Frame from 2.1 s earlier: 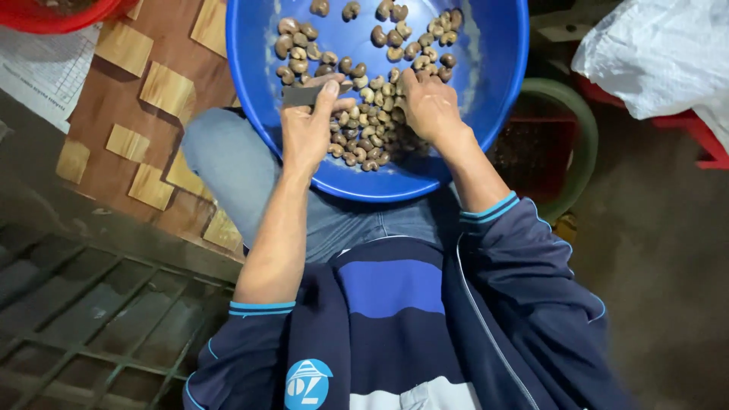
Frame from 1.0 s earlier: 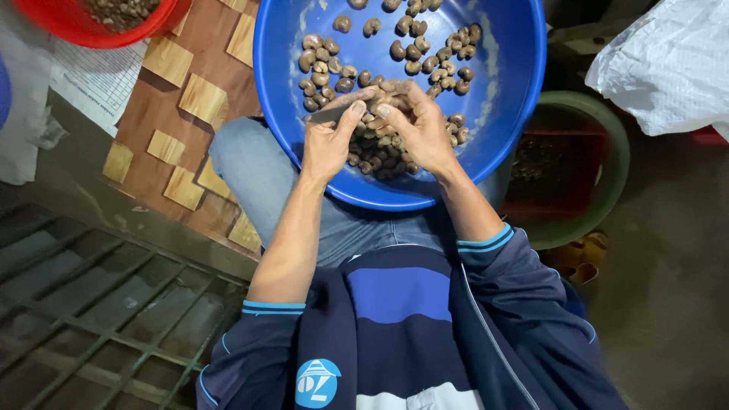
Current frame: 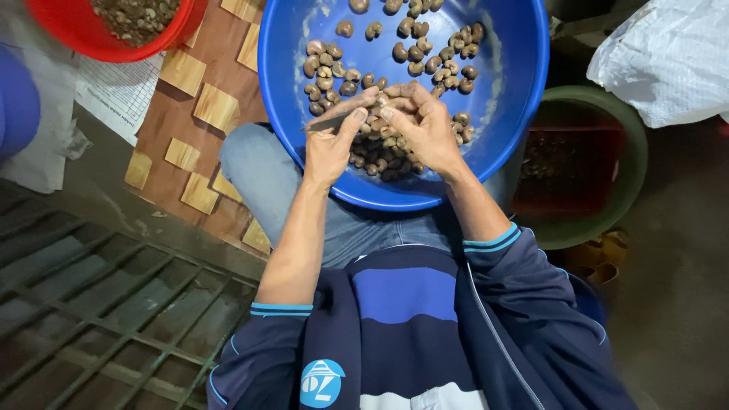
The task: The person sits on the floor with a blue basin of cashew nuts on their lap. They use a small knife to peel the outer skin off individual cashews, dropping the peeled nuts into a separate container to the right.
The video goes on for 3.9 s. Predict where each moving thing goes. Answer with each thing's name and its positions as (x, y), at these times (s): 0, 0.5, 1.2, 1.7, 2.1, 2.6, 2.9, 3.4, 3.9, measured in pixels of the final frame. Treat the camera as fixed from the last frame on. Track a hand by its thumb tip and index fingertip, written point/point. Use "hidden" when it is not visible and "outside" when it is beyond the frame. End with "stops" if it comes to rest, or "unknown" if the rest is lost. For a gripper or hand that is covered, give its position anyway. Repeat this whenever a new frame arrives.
small dark knife: (338, 120) (337, 117) (337, 119) (344, 122) (344, 123) (341, 122) (339, 121) (324, 111) (321, 109)
brown cashew nut: (380, 102) (381, 109) (380, 110) (382, 114) (383, 109) (378, 113) (387, 111) (427, 105) hidden
left hand: (361, 110)/(373, 97) (357, 106)/(367, 96) (363, 111)/(370, 101) (367, 114)/(377, 104) (369, 115)/(379, 104) (370, 116)/(377, 105) (365, 114)/(373, 103) (344, 102)/(349, 91) (342, 98)/(350, 92)
right hand: (387, 112)/(389, 90) (384, 115)/(385, 92) (383, 115)/(385, 97) (383, 116)/(381, 86) (386, 117)/(380, 85) (387, 117)/(380, 85) (393, 116)/(382, 87) (431, 111)/(434, 79) (552, 150)/(589, 150)

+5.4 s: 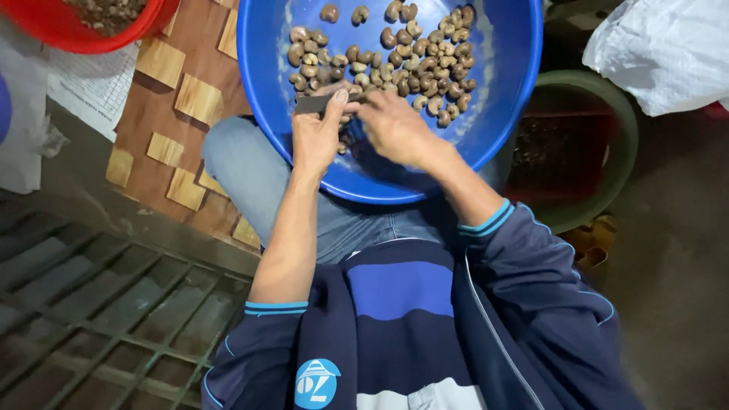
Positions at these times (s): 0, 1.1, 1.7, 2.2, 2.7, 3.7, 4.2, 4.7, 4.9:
left hand: (343, 90)/(350, 84) (341, 96)/(346, 84) (353, 101)/(356, 87) stops
right hand: (370, 129)/(365, 118) (388, 109)/(394, 96) (373, 98)/(372, 73) (361, 106)/(379, 85) (367, 100)/(382, 89) (366, 105)/(379, 95) (372, 102)/(368, 90) (375, 103)/(372, 80) (378, 106)/(377, 82)

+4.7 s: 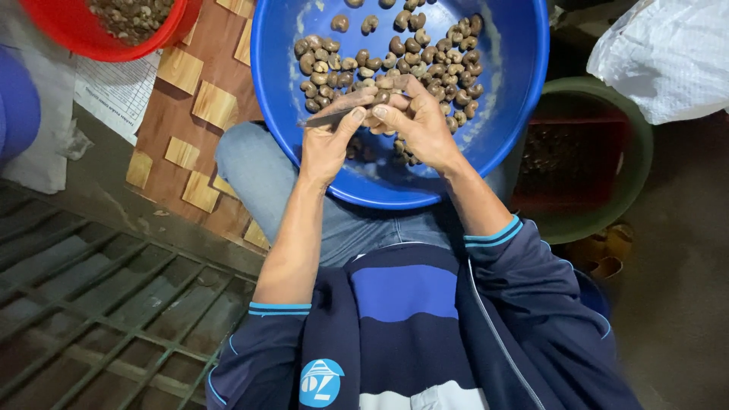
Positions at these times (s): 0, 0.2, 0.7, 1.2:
left hand: (362, 115)/(367, 102) (359, 112)/(365, 98) (347, 104)/(351, 92) (348, 101)/(353, 92)
right hand: (380, 111)/(378, 88) (383, 114)/(382, 90) (570, 130)/(571, 102) (574, 125)/(578, 120)

